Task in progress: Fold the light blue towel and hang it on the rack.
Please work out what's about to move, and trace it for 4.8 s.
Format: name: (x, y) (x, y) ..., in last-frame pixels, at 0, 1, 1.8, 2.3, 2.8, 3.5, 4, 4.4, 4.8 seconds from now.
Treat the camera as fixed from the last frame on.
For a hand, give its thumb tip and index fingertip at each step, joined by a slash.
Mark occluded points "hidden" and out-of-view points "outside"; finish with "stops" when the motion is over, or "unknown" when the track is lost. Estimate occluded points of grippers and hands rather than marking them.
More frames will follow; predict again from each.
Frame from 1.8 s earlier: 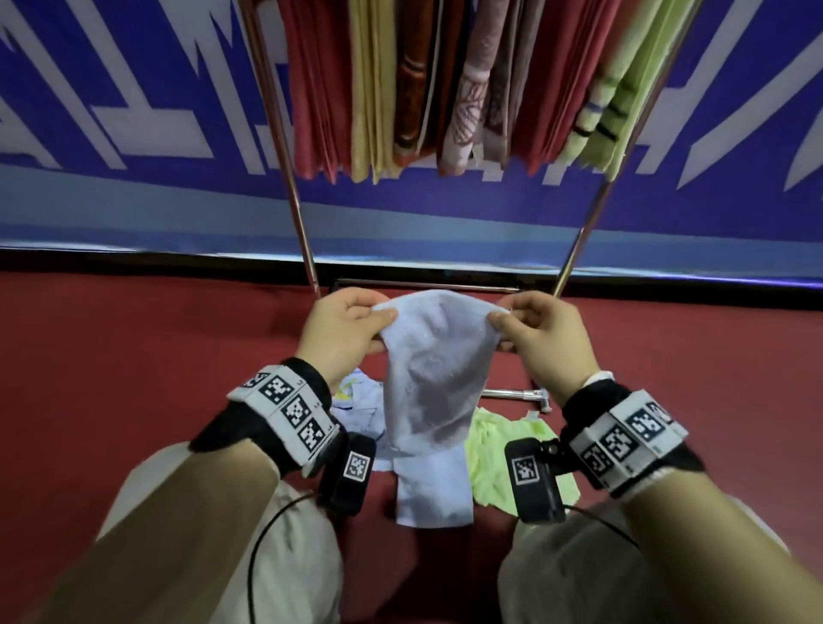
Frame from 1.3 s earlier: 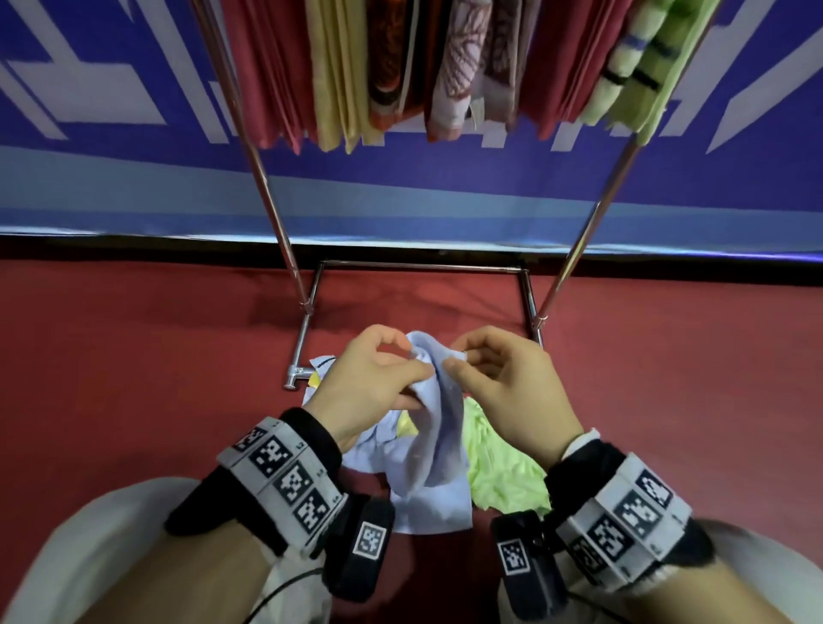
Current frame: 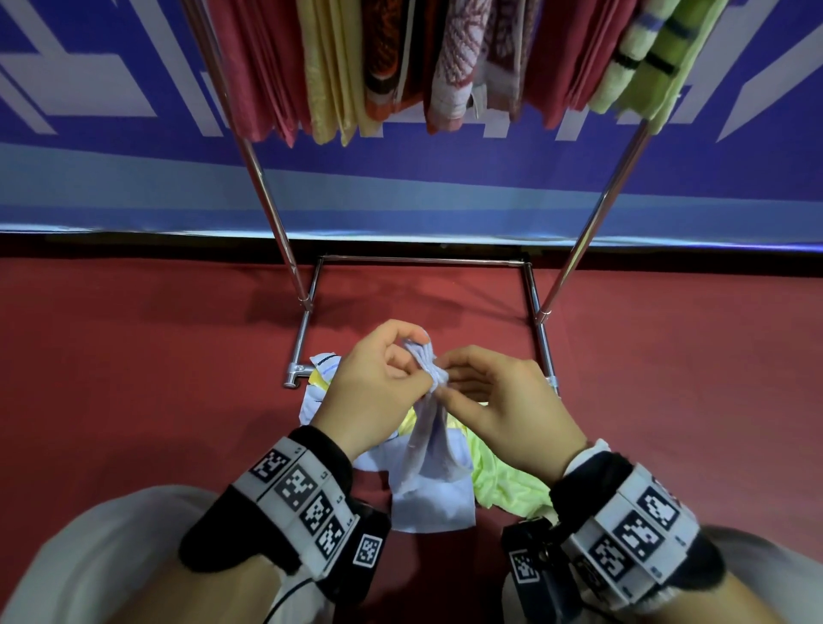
light blue towel: (430, 444) (439, 430) (451, 487) outside outside (457, 544) (459, 556) (454, 522) (436, 570)
left hand: (425, 379)/(430, 345) (440, 360)/(435, 353) (440, 298)/(444, 304) unknown
right hand: (436, 393)/(434, 369) (476, 361)/(470, 342) (515, 309)/(506, 303) unknown

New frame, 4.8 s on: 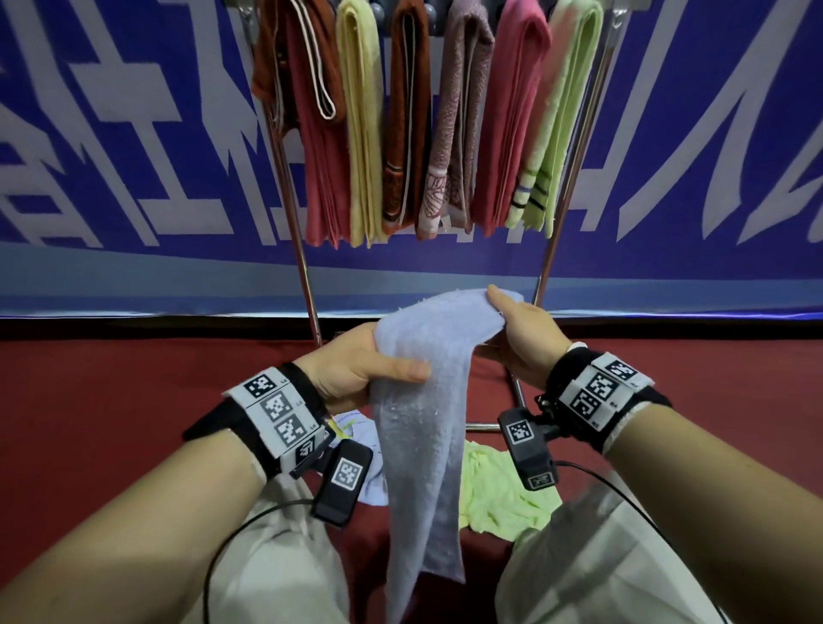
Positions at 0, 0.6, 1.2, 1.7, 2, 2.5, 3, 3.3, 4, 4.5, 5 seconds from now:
light blue towel: (424, 412) (419, 347) (415, 367) (425, 334) (419, 347) (418, 329) (410, 302) (429, 319) (413, 367) (400, 357) (384, 290)
left hand: (436, 385)/(447, 346) (443, 278)/(448, 256) (385, 257)/(418, 272) (425, 268)/(436, 255) (423, 263)/(428, 257) (403, 270)/(403, 254) (434, 315)/(435, 292) (449, 367)/(446, 340) (417, 377)/(424, 345) (403, 336)/(419, 310) (393, 234)/(404, 223)
right hand: (489, 290)/(465, 306) (441, 321)/(411, 332) (418, 263)/(398, 262) (443, 235)/(405, 247) (474, 204)/(399, 237) (457, 188)/(380, 230) (479, 103)/(370, 176) (508, 104)/(395, 174) (524, 234)/(451, 278) (510, 259)/(492, 309) (502, 218)/(463, 294)

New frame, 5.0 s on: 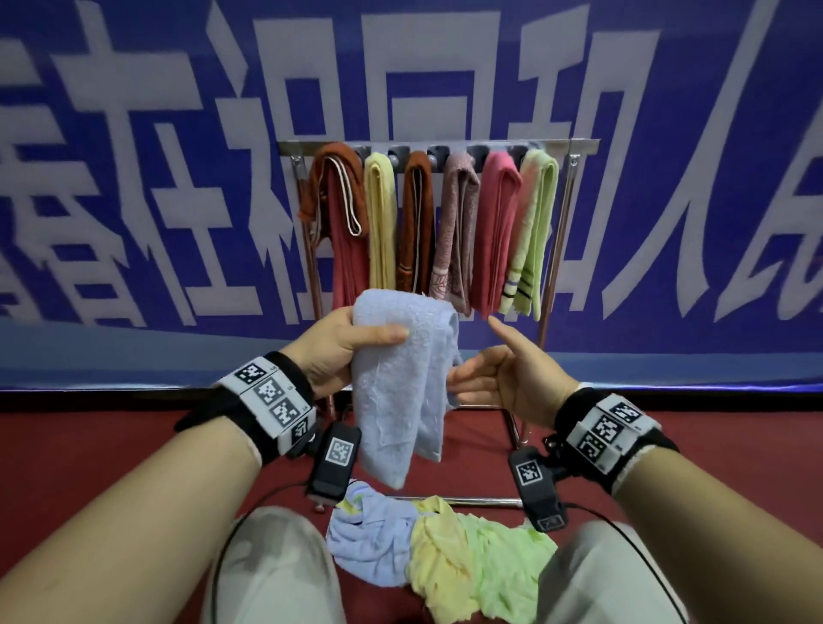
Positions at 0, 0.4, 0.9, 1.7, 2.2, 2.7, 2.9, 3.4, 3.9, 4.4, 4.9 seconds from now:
light blue towel: (401, 373) (403, 302) (407, 236) (381, 200) (382, 174) (363, 158) (356, 158) (358, 145) (357, 146) (360, 153) (362, 159)
left hand: (408, 335)/(415, 323) (411, 251)/(420, 246) (413, 205)/(428, 190) (379, 182)/(386, 174) (343, 129)/(377, 137) (336, 142)/(379, 156) (350, 150)/(380, 158) (386, 168)/(381, 152) (342, 190)/(351, 177) (345, 198)/(347, 183) (352, 199)/(350, 189)
right hand: (486, 320)/(459, 375) (473, 250)/(433, 302) (433, 193)/(395, 209) (396, 161)/(381, 166) unknown

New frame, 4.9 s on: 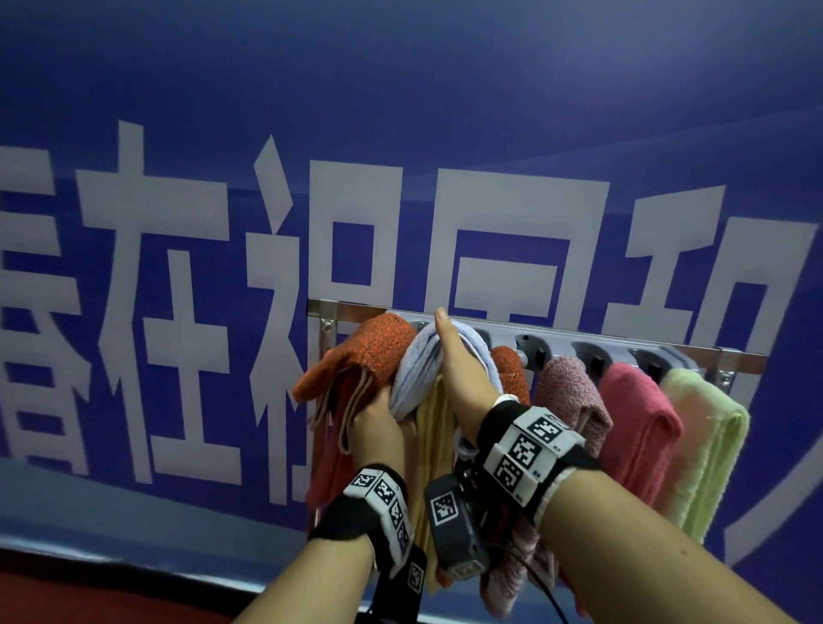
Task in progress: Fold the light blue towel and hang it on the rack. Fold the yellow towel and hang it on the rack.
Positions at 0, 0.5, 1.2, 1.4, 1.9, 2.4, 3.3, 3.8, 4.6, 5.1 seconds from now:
light blue towel: (424, 360) (433, 375) (444, 407) (440, 409) (432, 401) (435, 401) (429, 383) stops
left hand: (395, 399)/(394, 378) (410, 362)/(455, 368) (404, 344)/(441, 346) (401, 348)/(436, 348) (396, 357)/(421, 359) (409, 410)/(447, 420) outside outside outside outside
right hand: (434, 308)/(406, 337) (455, 333)/(430, 360) (521, 376)/(470, 396) (503, 391)/(462, 394) (467, 386)/(428, 394) (452, 402)/(422, 410) outside outside outside outside

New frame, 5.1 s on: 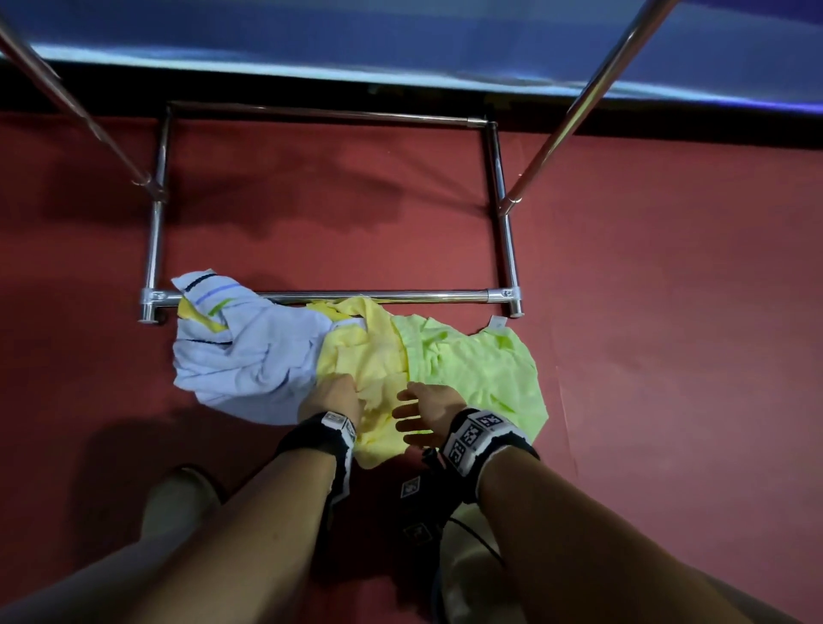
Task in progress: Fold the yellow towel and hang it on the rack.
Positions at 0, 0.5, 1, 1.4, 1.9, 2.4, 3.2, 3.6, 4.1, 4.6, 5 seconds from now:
yellow towel: (364, 376) (350, 561) hidden hidden hidden hidden hidden hidden hidden hidden hidden
left hand: (359, 397)/(351, 390) (400, 375)/(386, 382) unknown
right hand: (410, 390)/(397, 405) (378, 409)/(389, 404) unknown

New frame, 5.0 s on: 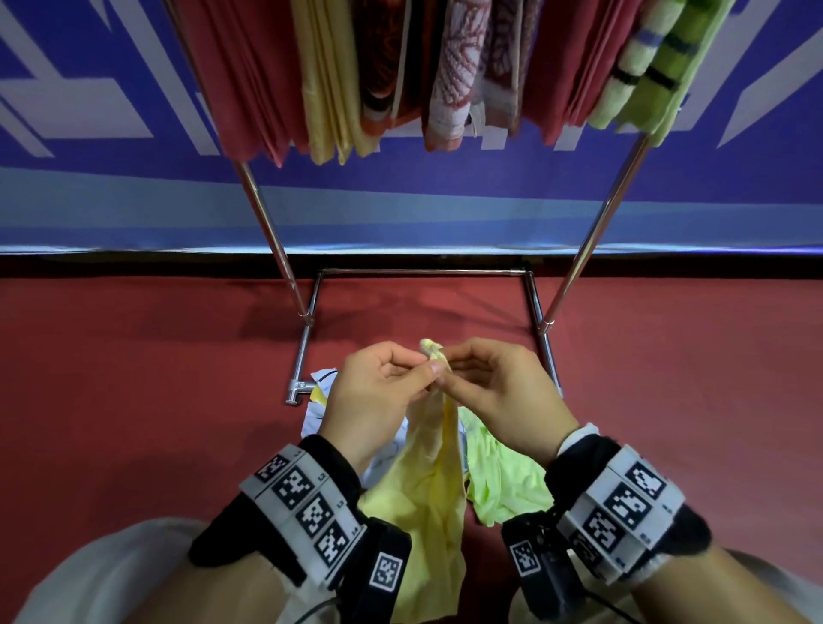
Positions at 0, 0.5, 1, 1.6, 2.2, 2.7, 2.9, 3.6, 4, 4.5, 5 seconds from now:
yellow towel: (424, 489) (421, 493) (433, 462) (461, 428) (464, 473) (526, 514) (500, 524) (433, 462) (431, 454) (427, 462) (428, 463)
left hand: (438, 363)/(431, 366) (434, 374)/(442, 336) (426, 376)/(412, 380) (392, 310)/(381, 308) (258, 15)/(270, 44) unknown
right hand: (434, 379)/(433, 368) (462, 353)/(459, 352) (501, 319)/(488, 324) (566, 270)/(551, 277) (813, 14)/(761, 55) unknown

